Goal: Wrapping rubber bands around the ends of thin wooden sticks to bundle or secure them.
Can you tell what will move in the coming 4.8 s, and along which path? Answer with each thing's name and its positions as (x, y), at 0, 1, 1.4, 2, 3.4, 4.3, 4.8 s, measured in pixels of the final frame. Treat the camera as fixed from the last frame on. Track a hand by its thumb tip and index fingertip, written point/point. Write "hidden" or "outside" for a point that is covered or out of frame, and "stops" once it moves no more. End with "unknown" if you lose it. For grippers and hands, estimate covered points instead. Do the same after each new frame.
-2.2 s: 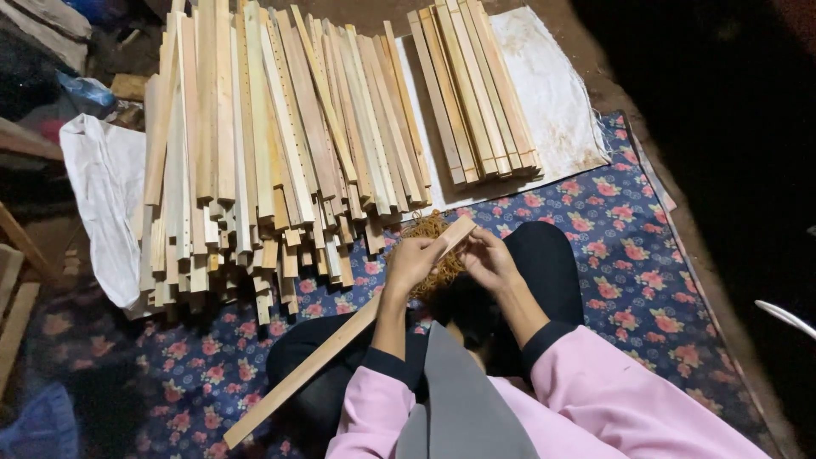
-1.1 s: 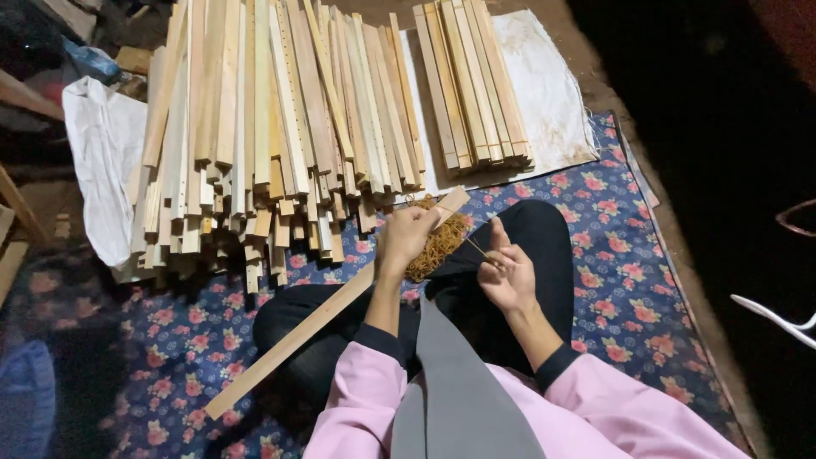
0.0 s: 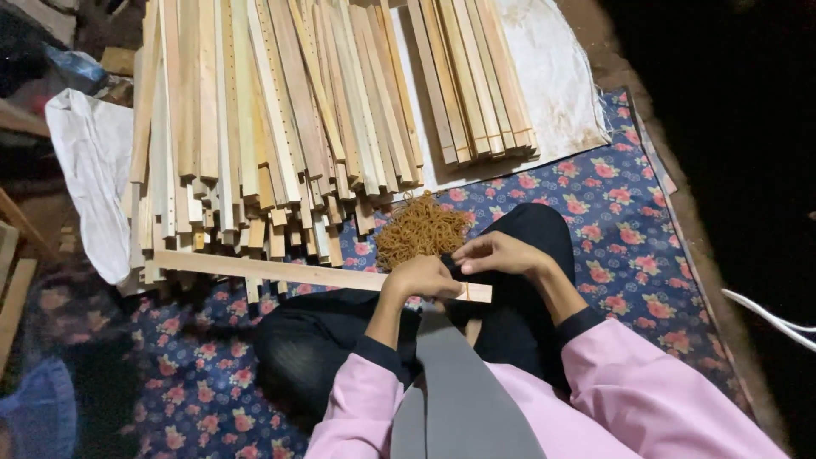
bundle of pale wooden sticks: (324, 277) (286, 152) (420, 185) (366, 288) (356, 294) (352, 304) (351, 308)
tan rubber band: (467, 292) (341, 338) (272, 363) hidden (240, 381) (235, 390) (238, 393)
tan rubber band: hidden hidden hidden hidden hidden (474, 213) (490, 237)
left hand: (456, 290)/(448, 296) (363, 206)/(303, 188) (400, 244)/(368, 230) (377, 298)/(357, 283) (454, 214)/(442, 227) (457, 226)/(455, 231) (452, 228)/(450, 232)
right hand: (464, 272)/(456, 256) (411, 323)/(418, 321) (464, 196)/(432, 189) (460, 204)/(459, 204) (456, 229)/(456, 218) (473, 222)/(469, 187) (521, 258)/(516, 233)

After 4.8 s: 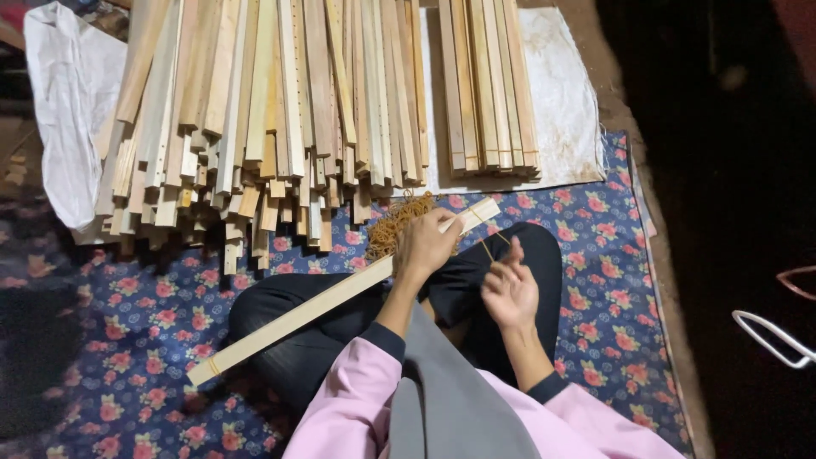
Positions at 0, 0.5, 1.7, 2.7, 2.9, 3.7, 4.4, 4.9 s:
bundle of pale wooden sticks: (344, 292) (346, 296) (301, 213) (465, 55) (457, 57) (427, 74) stops
bundle of tan and pale wooden sticks: hidden hidden hidden hidden hidden hidden (293, 43) (274, 37)
tan rubber band: (213, 366) (212, 363) (162, 144) hidden hidden hidden hidden hidden
tan rubber band: (491, 240) (484, 227) hidden hidden hidden hidden (425, 149) (425, 149)
left hand: (461, 224)/(456, 228) (468, 234)/(462, 235) (463, 282)/(445, 254) (473, 127)/(467, 100) (470, 128)/(464, 100) (450, 141)/(456, 123) (373, 201)/(366, 189) (313, 206)/(303, 196)
right hand: (518, 264)/(517, 239) (515, 222)/(501, 222) (447, 309)/(449, 296) (472, 128)/(479, 123) (471, 129)/(474, 129) (460, 141)/(466, 122) (361, 192)/(360, 190) (286, 152)/(313, 149)

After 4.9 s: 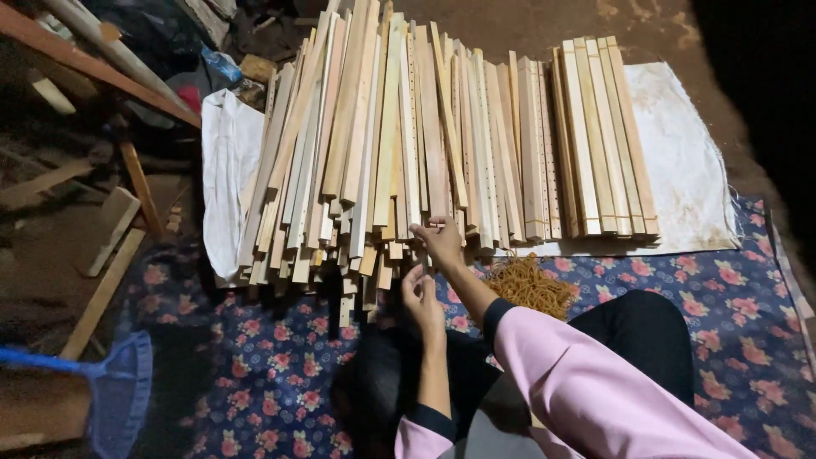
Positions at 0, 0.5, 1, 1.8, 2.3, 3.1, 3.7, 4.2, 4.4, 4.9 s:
bundle of tan and pale wooden sticks: (411, 133) (414, 168) (418, 206) (443, 215) (461, 230) (474, 350) (475, 349) (483, 352) (483, 351) (489, 350)
left hand: (430, 277)/(421, 267) (413, 246)/(416, 242) (425, 250)/(423, 245) (462, 262)/(455, 263) (458, 320)/(454, 296) (515, 353)/(502, 306) (528, 337)/(509, 316) (527, 341)/(514, 318) (526, 340)/(515, 319) (584, 318)/(556, 304)
right hand: (409, 226)/(429, 222) (427, 270)/(430, 261) (423, 215)/(435, 201) (469, 327)/(476, 321) (481, 307)/(479, 293) (526, 288)/(525, 284) (622, 266)/(606, 254) (622, 270)/(609, 257) (619, 273)/(607, 261) (623, 278)/(611, 267)

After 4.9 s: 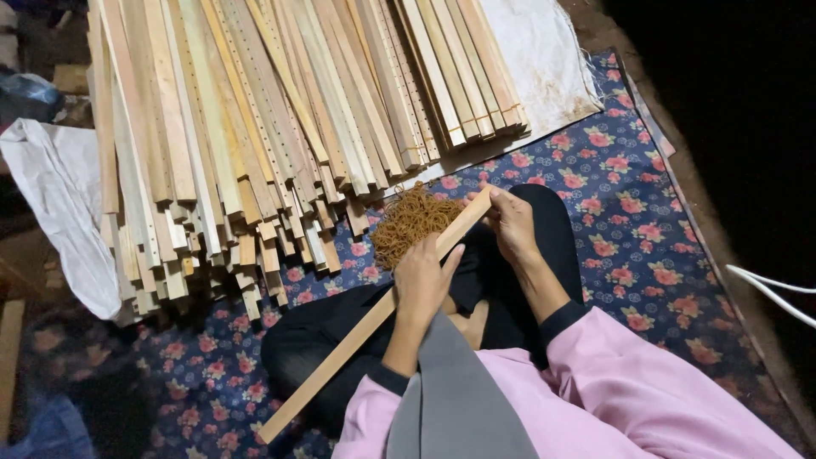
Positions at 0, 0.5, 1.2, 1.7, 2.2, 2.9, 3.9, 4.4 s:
bundle of tan and pale wooden sticks: (377, 314) (364, 337) (340, 346) (335, 353) (334, 355) (337, 360) (336, 362) (342, 371)
tan rubber band: hidden hidden hidden (432, 237) (432, 240) (434, 252) (446, 260) (438, 257)
left hand: (462, 247)/(439, 240) (465, 232)/(457, 246) (418, 233)/(417, 240) (410, 240)/(410, 239) (414, 245)/(417, 246) (422, 250)/(422, 252) (412, 249)/(412, 250) (432, 268)/(431, 272)
right hand: (494, 192)/(484, 183) (458, 185)/(453, 186) (432, 224)/(431, 220) (431, 228)/(434, 228) (424, 235)/(424, 236) (444, 229)/(431, 214) (487, 276)/(472, 247) (447, 251)/(445, 229)

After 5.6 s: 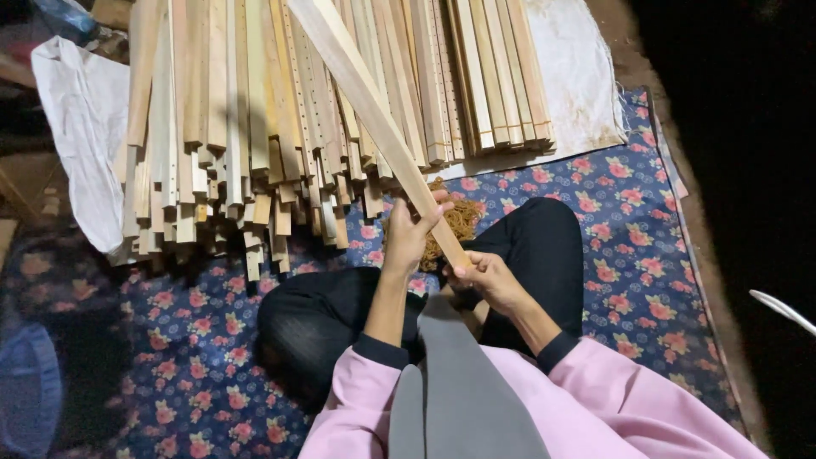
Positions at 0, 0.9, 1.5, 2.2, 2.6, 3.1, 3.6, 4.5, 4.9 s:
bundle of tan and pale wooden sticks: (377, 121) (422, 144) (436, 109) (385, 254) (376, 268) (373, 275) stops
left hand: (439, 211)/(422, 188) (455, 225)/(439, 206) (405, 238)/(384, 218) (339, 309)/(327, 290) (447, 238)/(429, 204) (458, 231)/(448, 206) (460, 232)/(452, 209) stops
right hand: (454, 270)/(449, 262) (448, 290)/(446, 289) (462, 204)/(450, 188) (498, 164)/(514, 137) (488, 178)/(506, 152) (483, 192)/(509, 164) (512, 187)/(503, 165) stops

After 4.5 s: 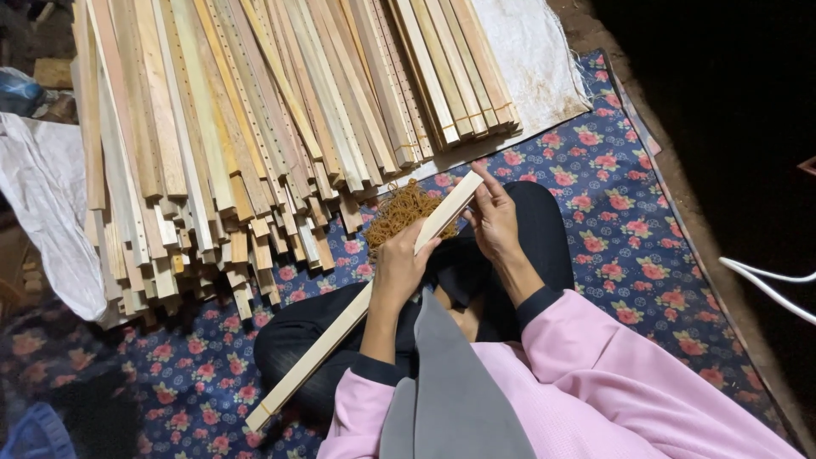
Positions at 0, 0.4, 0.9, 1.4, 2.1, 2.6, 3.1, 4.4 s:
bundle of tan and pale wooden sticks: (366, 300) (364, 302) (365, 301) (356, 311) (352, 330) (352, 335) (343, 335) (321, 350)
tan rubber band: (265, 409) (264, 413) (265, 412) (264, 426) (258, 446) (253, 450) outside (182, 442)
tan rubber band: hidden hidden hidden hidden (459, 209) (459, 207) (443, 254) (466, 258)
left hand: (441, 242)/(431, 221) (436, 241)/(427, 222) (435, 240)/(425, 222) (437, 218)/(436, 227) (433, 233)/(430, 241) (435, 240)/(432, 249) (419, 237)/(417, 239) (452, 276)/(441, 279)
right hand: (480, 187)/(479, 165) (481, 186)/(475, 167) (469, 183)/(470, 166) (470, 175)/(447, 172) (445, 210)/(450, 207) (469, 196)/(470, 175) (468, 283)/(471, 300) (464, 248)/(462, 242)

